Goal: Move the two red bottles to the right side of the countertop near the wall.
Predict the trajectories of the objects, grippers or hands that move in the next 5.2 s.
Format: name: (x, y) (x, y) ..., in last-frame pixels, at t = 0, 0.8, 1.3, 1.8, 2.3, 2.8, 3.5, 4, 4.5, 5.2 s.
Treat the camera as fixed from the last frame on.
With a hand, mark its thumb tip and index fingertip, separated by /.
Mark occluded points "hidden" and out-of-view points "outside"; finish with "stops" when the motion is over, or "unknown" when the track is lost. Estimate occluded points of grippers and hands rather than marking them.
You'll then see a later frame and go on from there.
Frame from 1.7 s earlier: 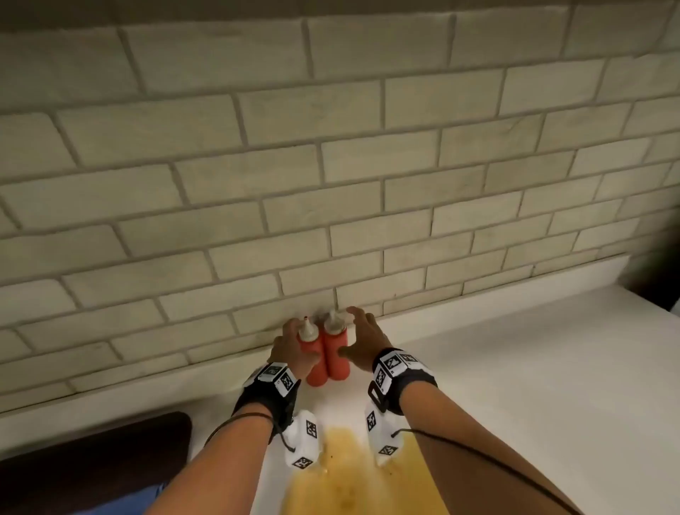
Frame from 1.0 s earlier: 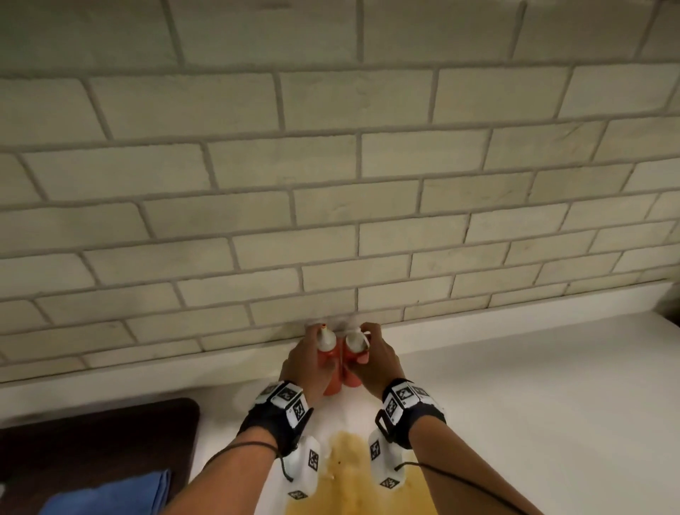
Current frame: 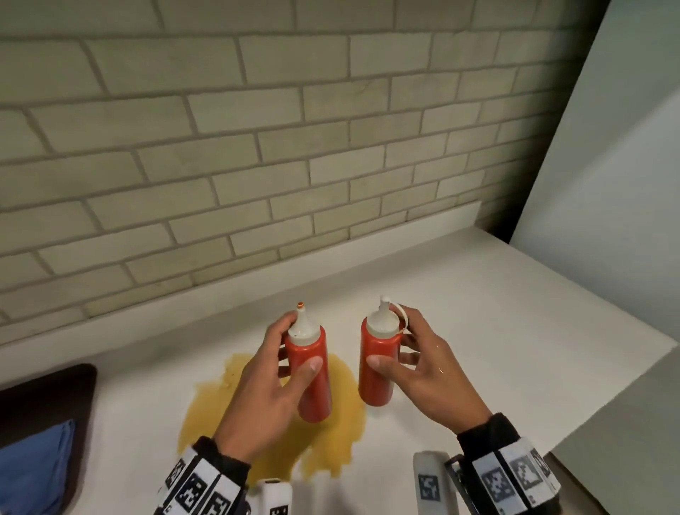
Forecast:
red squeeze bottle: (309, 368) (429, 364) (434, 302) (424, 269) (398, 245) (386, 243) (391, 241) stops
red squeeze bottle: (378, 356) (512, 355) (493, 280) (471, 246) (433, 232) (414, 229) stops
left hand: (319, 360)/(304, 314) (461, 352)/(452, 313) (456, 285)/(452, 253) (446, 251)/(439, 227) (418, 227)/(408, 213) (404, 222)/(394, 214) (411, 224)/(396, 210) (418, 250)/(406, 238) unknown
right hand: (371, 358)/(382, 306) (510, 354)/(517, 313) (490, 276)/(496, 245) (469, 241)/(471, 218) (431, 228)/(432, 210) (412, 226)/(411, 210) (412, 235)/(408, 212) (447, 263)/(445, 242) unknown

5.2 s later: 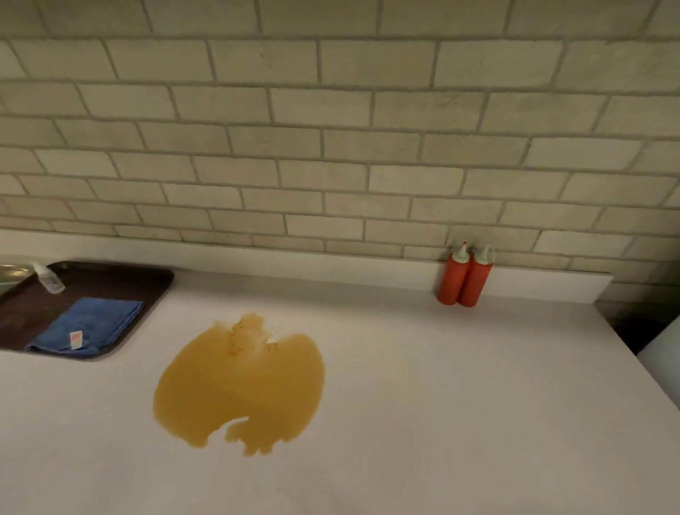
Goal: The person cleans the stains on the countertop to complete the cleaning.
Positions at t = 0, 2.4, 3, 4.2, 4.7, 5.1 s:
blue cloth: (89, 325) (89, 325) (89, 325) (79, 310) (123, 399) (159, 426)
small clear spray bottle: (49, 279) (49, 279) hidden (28, 296) (72, 348) (104, 366)

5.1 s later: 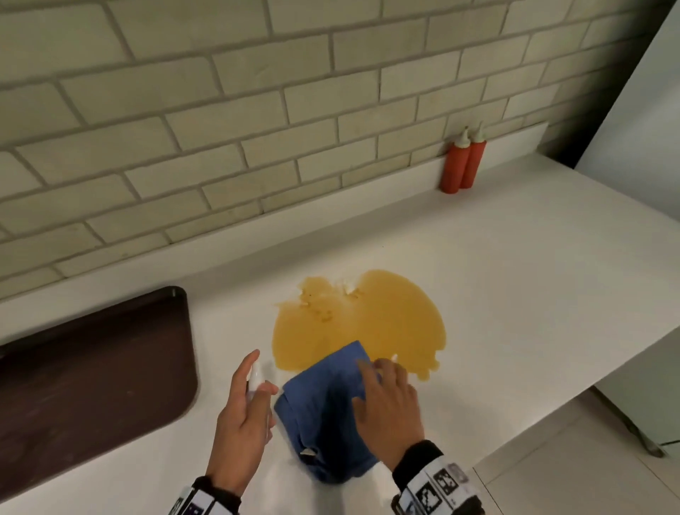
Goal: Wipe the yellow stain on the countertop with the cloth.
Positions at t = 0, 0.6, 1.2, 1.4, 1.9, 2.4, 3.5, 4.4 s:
blue cloth: (329, 412) (382, 405) (452, 339) (437, 312) (389, 274) (370, 281) (359, 280) (357, 299)
small clear spray bottle: (256, 391) (319, 370) (341, 320) (329, 308) (297, 288) (291, 291) (271, 293) (272, 272)
left hand: (267, 384)/(265, 351) (326, 361)/(333, 340) (349, 312)/(357, 298) (335, 301)/(345, 286) (303, 280)/(309, 270) (296, 285)/(302, 274) (267, 285)/(278, 276) (272, 266)/(277, 262)
right hand: (356, 398)/(358, 366) (369, 434)/(367, 408) (437, 345)/(432, 318) (415, 317)/(418, 294) (370, 281)/(371, 262) (353, 293)/(350, 271) (341, 289)/(339, 269) (340, 308)/(337, 285)

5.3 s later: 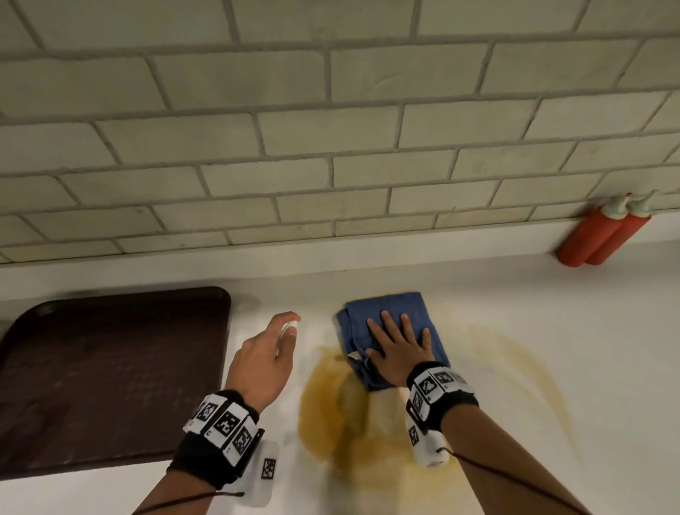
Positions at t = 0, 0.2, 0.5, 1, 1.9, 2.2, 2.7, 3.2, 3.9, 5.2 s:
blue cloth: (391, 339) (391, 321) (365, 339) (342, 395) (397, 454) (479, 447) (524, 385) (454, 313) (355, 363) (520, 423)
small clear spray bottle: (286, 334) (278, 332) (276, 337) (261, 377) (286, 419) (327, 407) (377, 383) (352, 345) (301, 362) (351, 324)
left hand: (293, 328)/(300, 318) (284, 325)/(292, 314) (281, 329)/(290, 315) (270, 368)/(282, 353) (303, 419)/(306, 389) (343, 409)/(344, 378) (394, 385)/(386, 348) (366, 346)/(359, 315) (317, 364)/(310, 331) (358, 324)/(363, 308)
right hand: (369, 348)/(371, 320) (368, 330)/(371, 304) (346, 354)/(340, 324) (326, 421)/(314, 382) (378, 479)/(369, 418) (462, 467)/(446, 409) (494, 388)/(493, 357) (429, 318)/(431, 296) (333, 381)/(327, 349) (483, 423)/(483, 406)

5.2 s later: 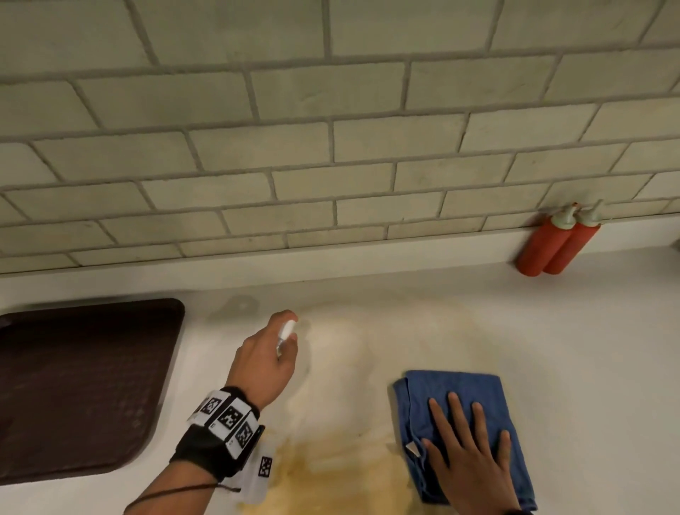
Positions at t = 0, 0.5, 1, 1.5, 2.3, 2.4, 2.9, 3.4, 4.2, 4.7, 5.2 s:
blue cloth: (461, 436) (434, 334) (380, 336) (303, 352) (346, 358) (318, 371) (302, 339) (411, 332) (433, 305) (411, 343) (474, 372)
small clear spray bottle: (285, 337) (307, 297) (241, 312) (207, 341) (209, 378) (212, 373) (210, 355) (259, 311) (317, 317) (296, 332) (335, 353)
left hand: (292, 337)/(297, 320) (313, 299)/(314, 284) (250, 311)/(251, 293) (219, 338)/(221, 316) (223, 372)/(228, 349) (227, 368)/(231, 344) (226, 354)/(226, 325) (265, 317)/(266, 298) (327, 319)/(325, 296) (309, 332)/(306, 309) (352, 353)/(348, 326)
right hand: (422, 437)/(430, 419) (405, 337)/(413, 314) (352, 344)/(359, 317) (277, 371)/(279, 340) (315, 368)/(325, 338) (289, 386)/(297, 351) (274, 350)/(285, 321) (383, 336)/(393, 312) (406, 310)/(411, 289) (390, 355)/(385, 325) (485, 377)/(492, 353)

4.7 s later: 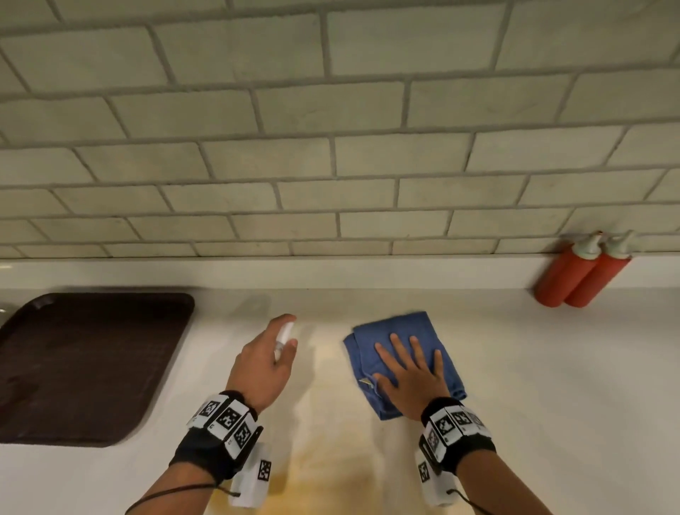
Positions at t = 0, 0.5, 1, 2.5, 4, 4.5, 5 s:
blue cloth: (403, 363) (467, 403) (468, 404) (504, 364) (367, 369) (387, 334) (312, 383)
small clear spray bottle: (283, 339) (314, 364) (351, 387) (344, 355) (295, 312) (248, 329) (216, 325)
left hand: (294, 340)/(296, 317) (330, 366)/(330, 339) (367, 388)/(370, 361) (360, 358)/(364, 334) (305, 313)/(308, 292) (259, 330)/(263, 308) (225, 325)/(230, 306)
right hand: (377, 373)/(380, 342) (477, 411)/(490, 385) (510, 402)/(510, 409) (472, 365)/(496, 341) (344, 388)/(356, 350) (359, 342)/(379, 314) (284, 398)/(309, 360)

